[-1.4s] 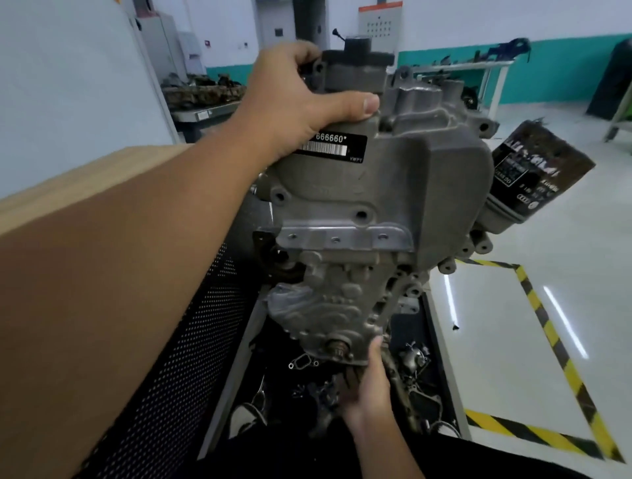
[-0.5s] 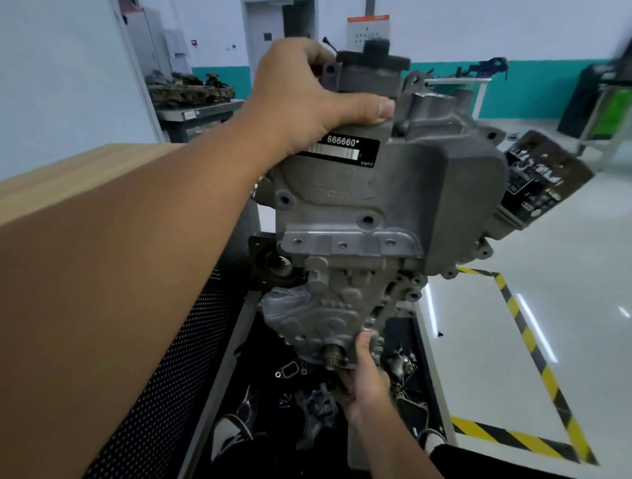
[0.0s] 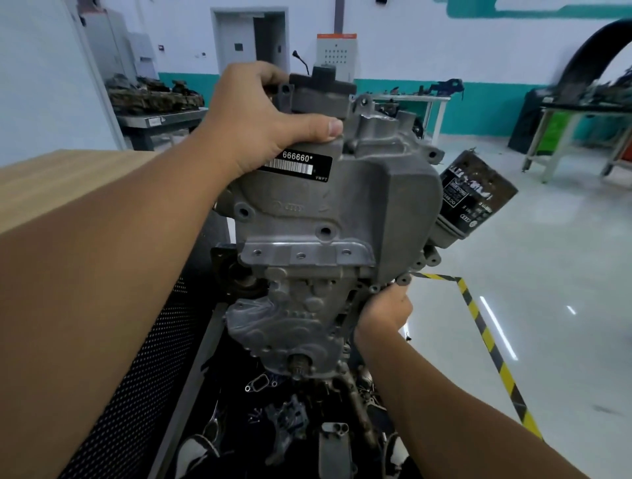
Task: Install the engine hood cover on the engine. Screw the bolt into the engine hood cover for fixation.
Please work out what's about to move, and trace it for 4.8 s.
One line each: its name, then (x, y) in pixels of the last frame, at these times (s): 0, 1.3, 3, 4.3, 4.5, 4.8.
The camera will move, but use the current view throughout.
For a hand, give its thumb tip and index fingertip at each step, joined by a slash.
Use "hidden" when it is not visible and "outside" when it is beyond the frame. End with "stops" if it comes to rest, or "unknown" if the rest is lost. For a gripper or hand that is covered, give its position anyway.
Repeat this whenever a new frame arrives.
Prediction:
grey metal engine cover with oil filter: (327, 233) (323, 229) hidden (330, 220) (339, 212) (348, 206)
right hand: (406, 276)/(378, 280) (314, 154)/(374, 51) unknown

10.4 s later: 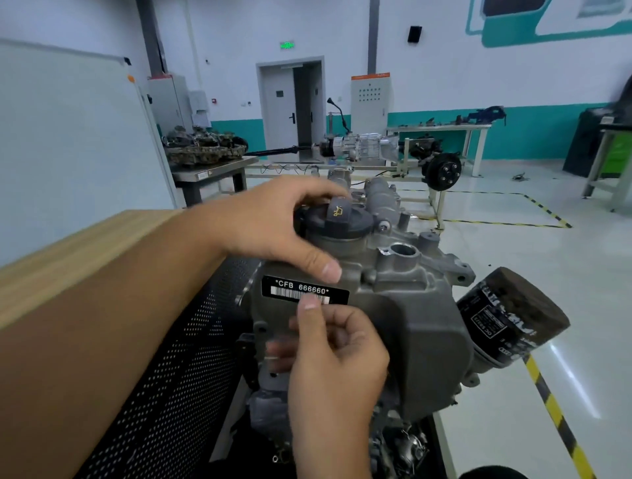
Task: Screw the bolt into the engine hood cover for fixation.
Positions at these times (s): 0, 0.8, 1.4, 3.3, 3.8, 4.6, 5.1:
red-handled ratchet wrench with black extension: hidden outside outside outside outside (524, 409) (509, 433)

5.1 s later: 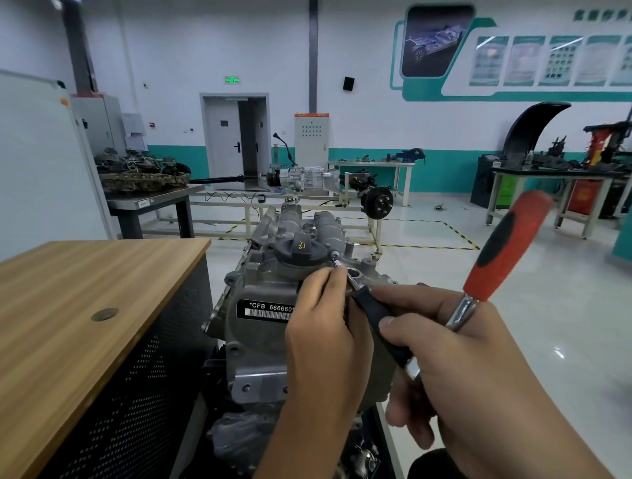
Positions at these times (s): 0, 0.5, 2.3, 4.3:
red-handled ratchet wrench with black extension: (409, 360) (397, 364) (385, 293) (350, 323)
left hand: (343, 305)/(346, 266) (355, 291)/(351, 283) (394, 285)/(384, 279) (361, 293)/(334, 282)
right hand: (384, 322)/(362, 287) (369, 319)/(344, 282) (489, 217)/(446, 204) (406, 333)/(406, 336)

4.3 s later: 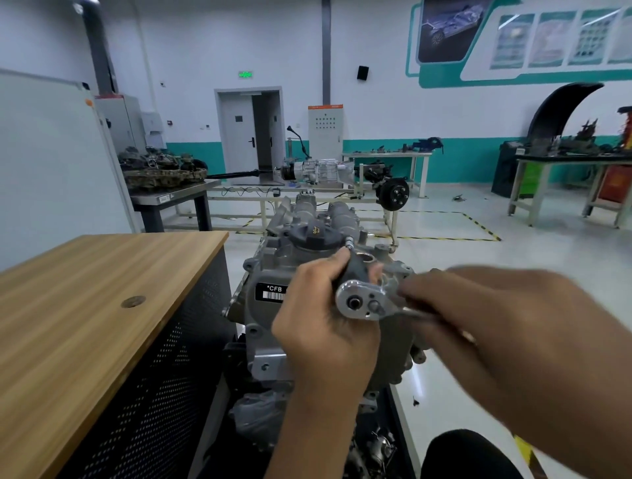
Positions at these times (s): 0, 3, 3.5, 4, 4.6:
red-handled ratchet wrench with black extension: (361, 299) (402, 277) (396, 293) (408, 368) (138, 471)
right hand: (414, 305)/(416, 310) (439, 280)/(426, 288) unknown

